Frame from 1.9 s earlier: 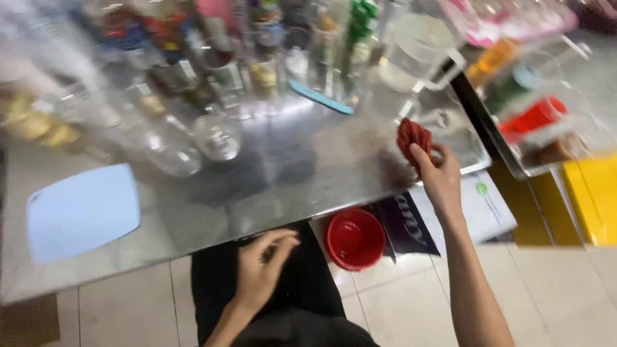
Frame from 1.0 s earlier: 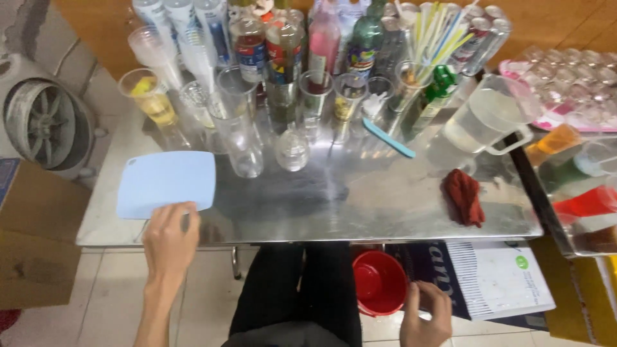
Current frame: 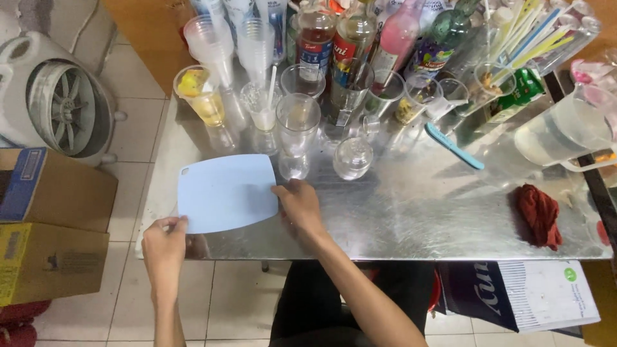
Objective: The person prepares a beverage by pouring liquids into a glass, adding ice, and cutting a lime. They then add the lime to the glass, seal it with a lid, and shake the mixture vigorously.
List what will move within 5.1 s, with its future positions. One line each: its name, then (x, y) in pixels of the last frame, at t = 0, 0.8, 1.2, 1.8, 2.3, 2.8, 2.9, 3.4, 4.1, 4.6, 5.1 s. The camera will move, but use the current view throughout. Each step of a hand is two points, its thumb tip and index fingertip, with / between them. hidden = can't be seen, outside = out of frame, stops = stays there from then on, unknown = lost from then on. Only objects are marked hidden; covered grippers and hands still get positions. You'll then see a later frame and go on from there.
light blue cutting board: (228, 193) (260, 209) (202, 196) (207, 196) stops
tall clear shaker glass: (297, 125) (297, 125) (297, 125) (297, 125) (296, 125) (392, 187) (407, 193) (411, 196) (419, 189) stops
left hand: (184, 219)/(186, 225) (217, 229)/(211, 234) (155, 218)/(154, 222) (292, 158)/(245, 138) (333, 115)/(285, 109) (434, 208)/(394, 168) (446, 211)/(411, 173) (427, 231)/(393, 185) (292, 215)/(274, 207) (289, 218)/(274, 209) (287, 217)/(277, 211)
right hand: (275, 186)/(279, 198) (308, 208)/(305, 205) (295, 218)/(297, 207) (373, 241)/(369, 246) (452, 259)/(445, 263) (467, 258)/(458, 263) (461, 265)/(456, 268) (470, 266)/(460, 271) (523, 11)/(518, 22) outside (340, 83)/(359, 77)

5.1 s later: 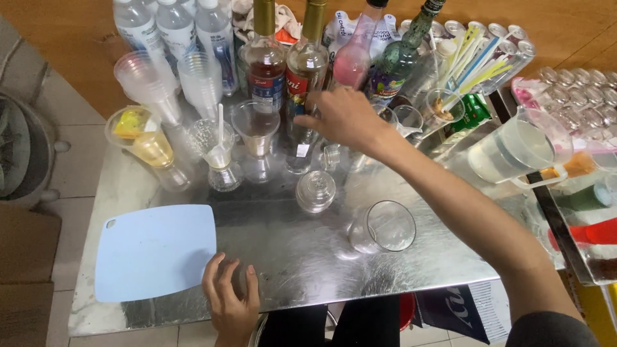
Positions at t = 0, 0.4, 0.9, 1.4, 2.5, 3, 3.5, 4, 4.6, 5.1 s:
clear plastic cup: (143, 137) (143, 137) (143, 137) (130, 148) (460, 295) (465, 294) (443, 252) (438, 225) (437, 222) (444, 223)
clear plastic cup: (256, 127) (256, 127) (256, 127) (256, 127) (258, 129) (259, 130) (311, 203) (379, 214) (395, 217) (407, 221)
left hand: (249, 268)/(237, 262) (246, 268)/(238, 263) (161, 162)/(93, 147) (165, 148)/(121, 142) (272, 159)/(247, 153) (278, 139)/(253, 141) (311, 213)/(288, 199) (338, 219)/(347, 191) (344, 215)/(366, 190) (352, 216)/(374, 195)
right hand: (295, 122)/(315, 113) (297, 130)/(315, 123) (372, 180)/(386, 142) (419, 223)/(431, 198) (418, 303)/(453, 269) (437, 301)/(478, 265) (425, 265)/(461, 231) (439, 232)/(455, 204) (459, 233)/(457, 197) (475, 221)/(465, 202)

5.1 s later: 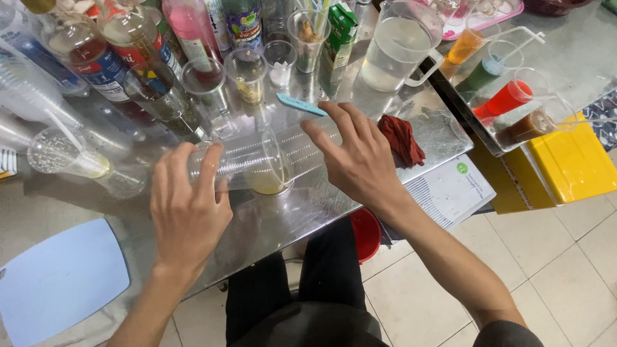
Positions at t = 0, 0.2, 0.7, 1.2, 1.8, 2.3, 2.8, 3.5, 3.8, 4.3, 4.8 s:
tall clear shaker glass: (269, 173) (269, 173) (269, 173) (269, 173) (269, 173) (269, 173) (269, 173) (275, 170) (275, 162) (294, 171) (304, 188)
clear plastic cup: (300, 150) (297, 150) (299, 149) (297, 146) (91, 247) outside (97, 192) stops
clear plastic cup: (237, 163) (236, 163) (235, 162) (170, 184) (95, 255) outside (103, 194) stops
clear plastic water pitcher: (400, 47) (400, 47) (400, 47) (400, 47) (400, 47) (400, 47) (400, 47) (400, 47) (400, 47) (400, 47) (397, 63)
left hand: (217, 176)/(216, 148) (206, 175)/(217, 147) (219, 178)/(211, 147) (227, 204)/(181, 179) (186, 247)/(142, 218) (61, 187)/(17, 193) (59, 222)/(22, 234) (298, 183)/(254, 145) (286, 161)/(254, 130) (315, 196)/(244, 162) (291, 250)/(245, 220)
right hand: (338, 137)/(310, 122) (347, 142)/(304, 122) (335, 149)/(308, 122) (283, 186)/(311, 138) (138, 283)/(148, 179) (243, 287)/(238, 266) (262, 277)/(258, 261) (322, 259)/(324, 260) (345, 257)/(345, 260) (352, 226)/(351, 221) (441, 38)/(434, 54)

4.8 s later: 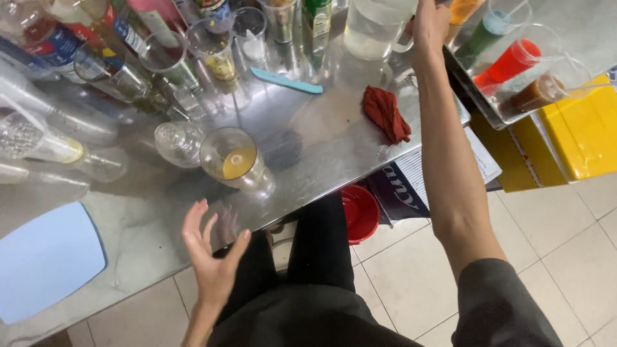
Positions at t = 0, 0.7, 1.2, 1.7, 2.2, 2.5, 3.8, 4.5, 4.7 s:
tall clear shaker glass: (233, 158) (233, 158) (233, 158) (230, 180) (191, 184) (136, 193) stops
clear plastic water pitcher: (377, 23) (378, 25) (374, 30) (372, 29) (378, 8) (380, 4) (377, 10) stops
left hand: (248, 233)/(198, 203) (264, 219)/(202, 181) (243, 217)/(197, 168) (265, 198)/(202, 142) (230, 198)/(164, 156) (183, 204)/(106, 171) (95, 257)/(69, 257) (91, 260)/(75, 260) (100, 272)/(90, 278)
right hand: outside/(418, 10) (405, 13)/(416, 30) (401, 26)/(417, 44) (399, 27)/(419, 46) (405, 2)/(407, 19) outside/(409, 17) (9, 119)/(31, 115) (231, 26)/(230, 47) (245, 36)/(237, 45)

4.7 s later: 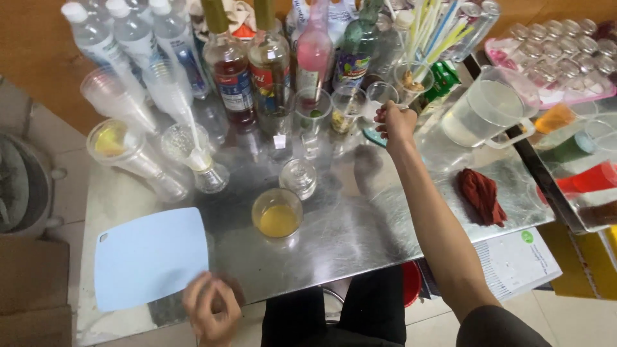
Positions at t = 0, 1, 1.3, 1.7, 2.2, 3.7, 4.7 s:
small clear cup of white sugar: (379, 102) (365, 259) (360, 253) (341, 252) (271, 270) (270, 263) (305, 270)
white plastic spoon: hidden (398, 258) (386, 254) (387, 245) (307, 212) (294, 257) (355, 266)
left hand: (216, 281)/(213, 284) (385, 271)/(370, 241) (368, 262)/(356, 234) (356, 269)/(334, 237) (294, 283)/(263, 262) (288, 270)/(252, 254) (321, 283)/(293, 264)
right hand: (386, 109)/(378, 115) (402, 259)/(398, 254) (394, 253)/(396, 259) (415, 227)/(401, 240) (325, 223)/(319, 219) (307, 255)/(307, 261) (366, 264)/(367, 274)

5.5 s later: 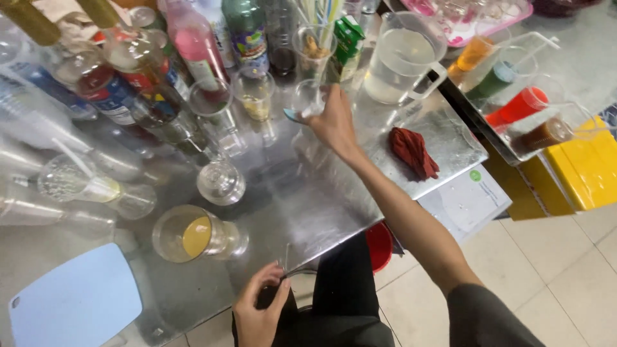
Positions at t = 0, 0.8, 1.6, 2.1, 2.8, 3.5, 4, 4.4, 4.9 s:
light blue cutting board: (75, 302) (75, 302) (75, 302) (75, 302) (143, 287) (242, 242) stops
tall clear shaker glass: (192, 234) (192, 234) (193, 234) (280, 201) (373, 141) stops
small clear cup of white sugar: (309, 100) (288, 77) stops
small green lime: hidden hidden hidden hidden hidden hidden hidden (198, 192) (239, 220)
left hand: (287, 284)/(279, 265) (229, 299)/(229, 298) (220, 256)/(161, 243) (190, 256)/(187, 246) (184, 287)/(164, 276) (273, 252)/(256, 237) (271, 246)/(254, 234) (240, 244)/(204, 230) (248, 229)/(240, 213)
right hand: (294, 114)/(322, 90) (303, 118)/(315, 102) (231, 239)/(230, 205) (260, 234)/(287, 174) (346, 154)/(414, 129) (219, 92)/(213, 80) (219, 102)/(204, 88) (202, 200)/(209, 194) (265, 165)/(280, 149)

